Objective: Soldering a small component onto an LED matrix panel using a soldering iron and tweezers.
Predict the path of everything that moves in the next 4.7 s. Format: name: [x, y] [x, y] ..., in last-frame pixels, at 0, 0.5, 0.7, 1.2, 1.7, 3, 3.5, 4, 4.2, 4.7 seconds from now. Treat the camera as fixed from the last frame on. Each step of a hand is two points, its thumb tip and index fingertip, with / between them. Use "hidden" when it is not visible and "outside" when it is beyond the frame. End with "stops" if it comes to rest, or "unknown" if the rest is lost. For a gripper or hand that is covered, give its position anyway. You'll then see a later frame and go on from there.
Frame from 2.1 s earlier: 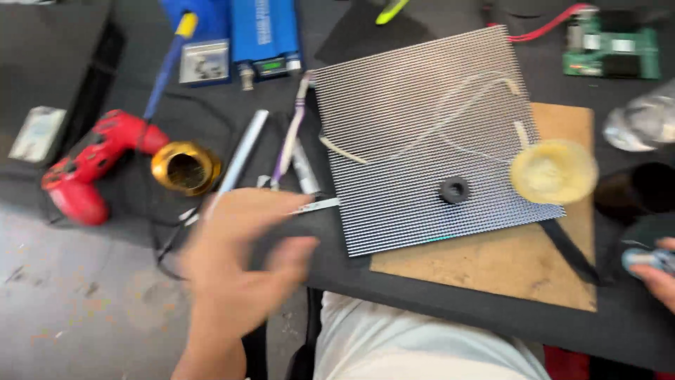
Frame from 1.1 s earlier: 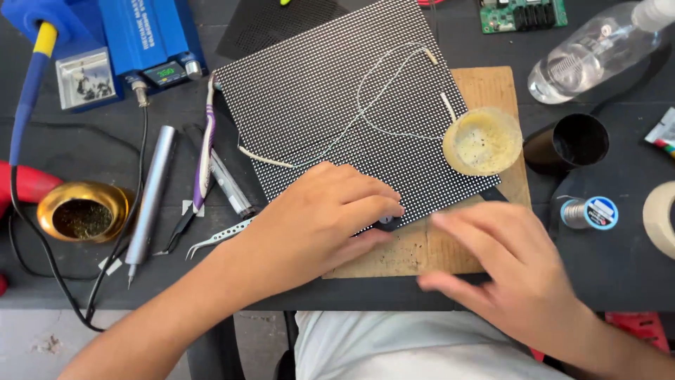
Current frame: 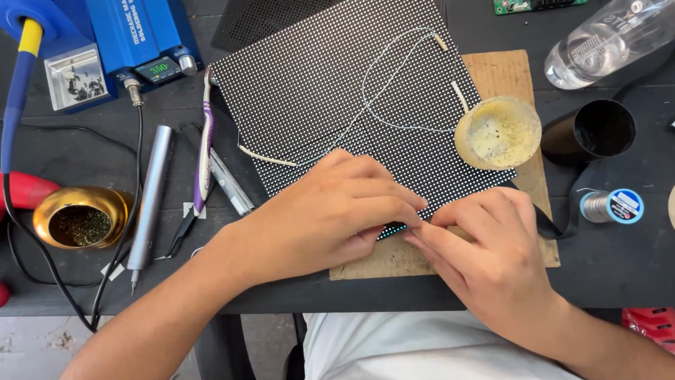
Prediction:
small black ring magnifier: hidden [393, 231] [392, 227] [396, 218] [396, 222] [380, 225] [378, 223] [386, 213] stops
blue spool of solder wire: [612, 206] [612, 206] [612, 206] [612, 206] [612, 206] [612, 206] [586, 216] [568, 223] [516, 263] [501, 272]
blue and yellow soldering iron: [20, 78] [20, 78] [20, 78] [20, 78] [20, 78] [20, 78] [20, 78] [20, 78] [20, 78] [9, 50]
left hand: [380, 233]/[415, 224] [379, 237]/[410, 234] [397, 252]/[406, 224] [367, 231]/[386, 240] [395, 248]/[392, 228] [351, 223]/[387, 237] [343, 219]/[385, 231] [70, 150]/outside [1, 137]/[43, 149] outside
right hand: [411, 236]/[417, 231] [403, 245]/[415, 246] [400, 244]/[412, 244] [399, 243]/[408, 243] [400, 244]/[404, 243] [544, 278]/[533, 253] unknown

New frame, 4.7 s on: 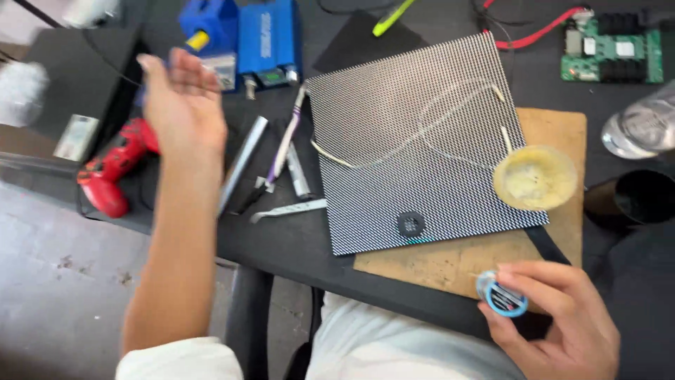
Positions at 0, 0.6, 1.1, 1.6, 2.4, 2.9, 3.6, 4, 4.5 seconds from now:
blue spool of solder wire: [502, 293] [418, 234] [366, 203] [380, 208] [390, 217] [397, 224] [405, 238] [411, 244] [422, 251]
blue and yellow soldering iron: [190, 49] [188, 188] [286, 246] [311, 254] [321, 257] [321, 258] stops
left hand: [144, 60]/[176, 54] [123, 224]/[154, 178] [250, 247]/[267, 232] [298, 257]/[295, 241] [305, 256]/[308, 247] [307, 256]/[308, 250] [311, 261]/[309, 253] stops
right hand: [484, 297]/[504, 275] [435, 274]/[448, 248] [403, 268]/[415, 244] [406, 268]/[415, 246] [406, 267]/[414, 245] [410, 267]/[416, 246] [407, 268]/[415, 246] [408, 268]/[416, 246] [416, 272]/[427, 250]

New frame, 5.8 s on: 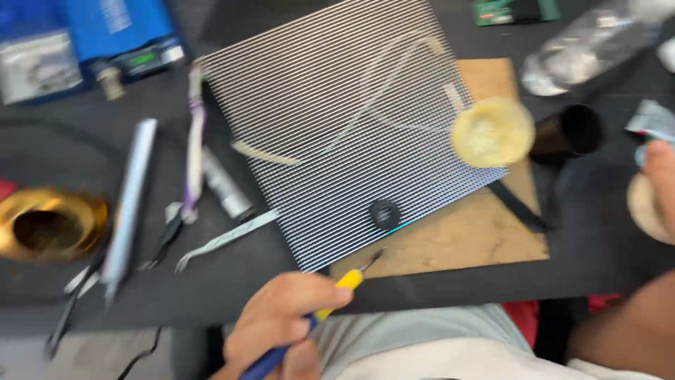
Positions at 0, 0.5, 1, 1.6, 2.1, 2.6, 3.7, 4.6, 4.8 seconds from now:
blue spool of solder wire: [647, 155] [610, 154] [610, 154] [610, 154] [610, 154] [610, 154] [610, 154] hidden hidden
blue and yellow soldering iron: [310, 321] [295, 322] [277, 349] outside outside [283, 355] [319, 316] [327, 310] [326, 310]
black tweezers: [169, 234] [169, 234] [169, 234] [169, 234] [162, 258] [112, 295] [441, 246] [435, 249] [434, 250]
silver perforated curved tweezers: [228, 236] [228, 236] [228, 236] [203, 250] [202, 266] hidden [239, 240] stops
left hand: [302, 348]/[293, 330] [289, 339]/[290, 326] [287, 355]/[288, 340] outside/[265, 364] outside/[271, 364] [303, 355]/[305, 325] [311, 345]/[305, 330] [316, 341]/[313, 321] [313, 340]/[310, 321]

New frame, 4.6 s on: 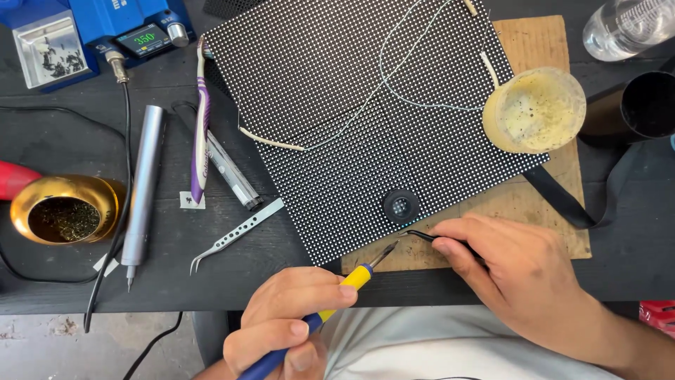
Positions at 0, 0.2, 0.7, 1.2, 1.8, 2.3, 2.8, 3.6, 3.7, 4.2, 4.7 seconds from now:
blue and yellow soldering iron: [313, 319] [312, 318] [313, 318] [313, 320] [311, 322] [314, 320] [315, 322] [312, 325] [312, 325] [305, 334] [287, 340]
left hand: [298, 352]/[298, 330] [295, 351]/[295, 329] [299, 349]/[295, 329] [298, 352]/[294, 332] [296, 353]/[292, 333] [299, 350]/[294, 332] [300, 353]/[296, 333] [296, 356]/[295, 337] [293, 357]/[293, 338] [287, 371]/[285, 348] [266, 379]/[262, 354]

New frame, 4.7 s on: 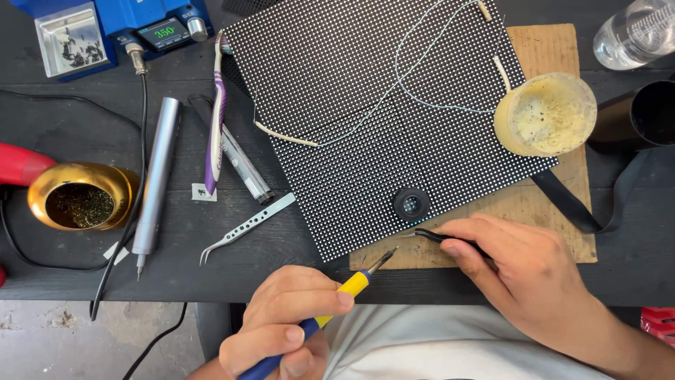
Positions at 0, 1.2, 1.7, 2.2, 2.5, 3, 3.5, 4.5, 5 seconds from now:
small black ring magnifier: [411, 204] [411, 204] [414, 203] [439, 181] stops
blue and yellow soldering iron: [311, 325] [292, 303] [294, 297] [302, 298] [302, 296] [308, 293] [307, 293] [308, 293] [329, 299]
black tweezers: [460, 244] [543, 249] [441, 210] [516, 184] [576, 210] [520, 177] [510, 176] [500, 181] [499, 197]
left hand: [291, 360]/[286, 337] [262, 330]/[265, 312] [265, 319]/[267, 303] [310, 307]/[275, 302] [315, 308]/[300, 298] [306, 312]/[288, 294] [289, 306]/[290, 295] [316, 316]/[287, 297] [314, 322]/[309, 297]
right hand: [451, 249]/[438, 233] [541, 265]/[521, 253] [427, 210]/[418, 198] [523, 181]/[492, 168] [533, 222]/[508, 191] [484, 199]/[473, 179] [471, 198]/[465, 177] [467, 201]/[462, 182] [460, 215]/[465, 197]

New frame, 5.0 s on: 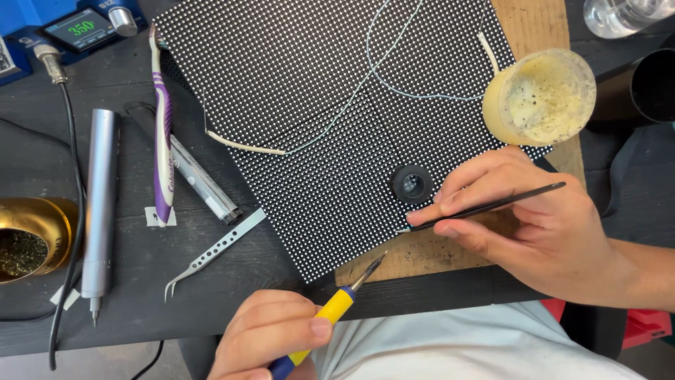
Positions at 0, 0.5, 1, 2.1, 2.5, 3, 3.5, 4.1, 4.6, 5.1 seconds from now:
blue and yellow soldering iron: [292, 357] [301, 351] [326, 327] [375, 302] [379, 297] [382, 296] [382, 295] [383, 297] [383, 298] [378, 305]
black tweezers: [483, 208] [488, 208] [495, 204] [498, 199] stops
left hand: outside/[262, 369] [309, 355]/[319, 326] [324, 345]/[344, 317] [376, 321]/[391, 310] [369, 315]/[396, 305] [369, 319]/[397, 303] [373, 308]/[397, 299] [374, 314]/[397, 306] [373, 314]/[395, 306] [380, 307]/[392, 310]
right hand: [440, 229]/[444, 210] [446, 228]/[451, 209] [449, 224]/[452, 209] [455, 215]/[448, 200] [458, 216]/[454, 199] stops

